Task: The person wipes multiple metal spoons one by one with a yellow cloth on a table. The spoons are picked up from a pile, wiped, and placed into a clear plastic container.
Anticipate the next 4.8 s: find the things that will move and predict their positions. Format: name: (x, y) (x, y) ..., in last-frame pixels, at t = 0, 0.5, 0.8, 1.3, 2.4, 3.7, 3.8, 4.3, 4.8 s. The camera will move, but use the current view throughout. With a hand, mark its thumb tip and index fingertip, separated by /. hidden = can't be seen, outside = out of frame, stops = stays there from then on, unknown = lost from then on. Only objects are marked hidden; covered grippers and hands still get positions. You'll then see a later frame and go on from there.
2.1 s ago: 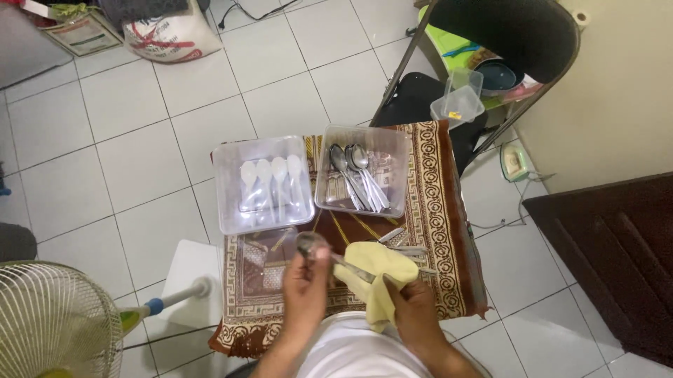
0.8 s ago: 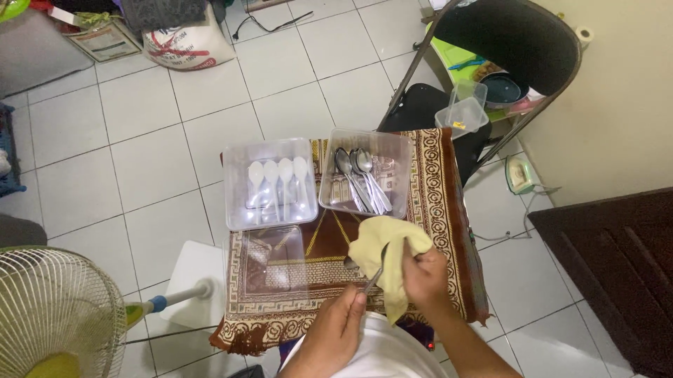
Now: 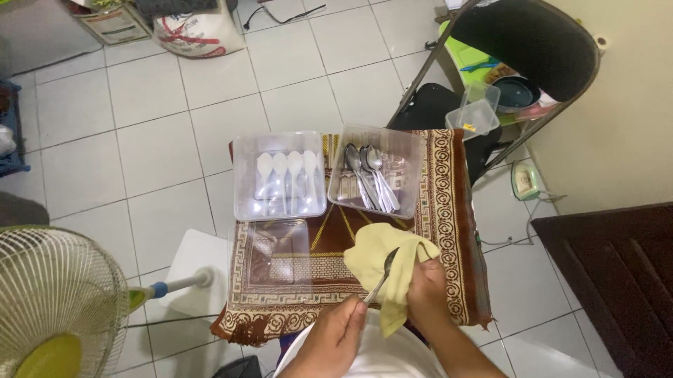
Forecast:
yellow cloth: (389, 262) (398, 246) (415, 240) (371, 268) (381, 261) (375, 312) (387, 308) (432, 248) (386, 274)
metal spoon: (382, 279) (377, 277) (384, 274) (383, 259) (379, 268) (346, 289) (348, 287) (392, 282) (395, 267)
left hand: (363, 311)/(356, 328) (360, 304)/(354, 327) (353, 291)/(352, 318) (364, 297)/(360, 308) (360, 301)/(352, 312) (310, 256)/(319, 265) (309, 261)/(315, 272) (349, 322)/(349, 328) (366, 314)/(360, 326)
right hand: (400, 256)/(394, 263) (410, 246)/(402, 246) (425, 252)/(419, 250) (388, 265)/(386, 263) (399, 248)/(392, 250) (381, 318)/(364, 308) (388, 307)/(374, 296) (452, 240)/(439, 237) (399, 267)/(395, 281)

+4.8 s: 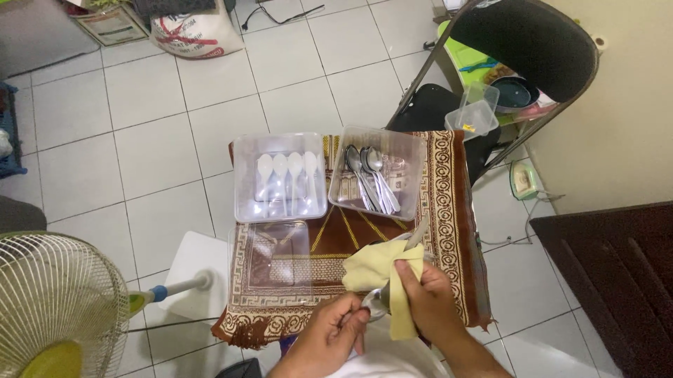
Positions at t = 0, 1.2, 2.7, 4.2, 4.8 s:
yellow cloth: (387, 275) (391, 253) (396, 280) (418, 290) (481, 283)
metal spoon: (396, 268) (372, 276) (382, 281) (405, 231) (373, 174)
left hand: (368, 315)/(362, 327) (361, 295)/(364, 310) (369, 305)/(370, 312) (411, 242)/(414, 239) (378, 177)/(380, 187)
right hand: (400, 267)/(396, 281) (393, 277)/(387, 268) (397, 250)/(390, 258) (418, 279)/(409, 279) (496, 265)/(483, 272)

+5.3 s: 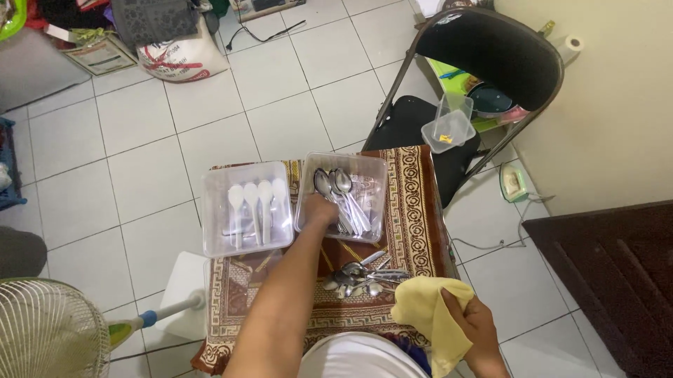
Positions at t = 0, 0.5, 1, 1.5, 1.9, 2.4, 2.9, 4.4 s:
yellow cloth: (433, 313) (448, 320) (437, 332) (361, 297) (381, 285) (371, 282) (372, 278) (367, 282)
metal spoon: hidden hidden (360, 272) (371, 286) (385, 302) (372, 296) (368, 297) (377, 256)
left hand: (328, 215)/(321, 210) (341, 208)/(338, 207) (338, 265)/(334, 266) (352, 308)/(353, 305) (360, 333)/(363, 337) (364, 325)/(366, 341) (360, 326)/(354, 349) (368, 296)/(375, 311)
right hand: (447, 296)/(439, 301) (458, 304)/(446, 310) (450, 312)/(441, 316) (362, 316)/(359, 299) (397, 277)/(391, 279) (375, 286)/(381, 276) (371, 297)/(380, 269) (369, 277)/(362, 268)

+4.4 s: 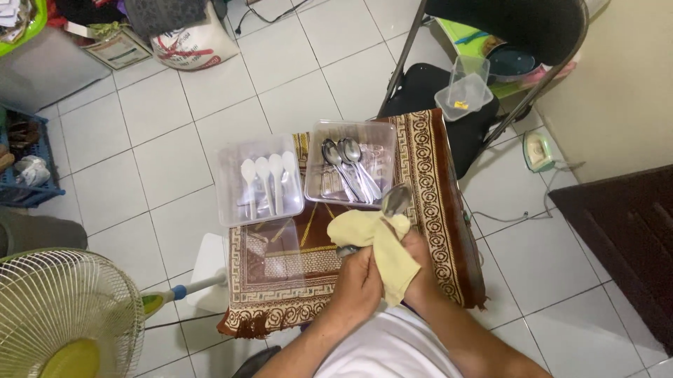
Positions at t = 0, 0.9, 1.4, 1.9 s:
yellow cloth: (379, 244) (423, 286) (385, 263) (420, 258)
metal spoon: (387, 218) (374, 268) (401, 254) (341, 239)
left hand: (379, 257)/(387, 271) (331, 261)/(321, 281) (363, 290)/(378, 283) (305, 270)/(307, 283)
right hand: (380, 239)/(373, 230) (423, 284)/(421, 285) (393, 262)/(394, 263) (427, 255)/(433, 253)

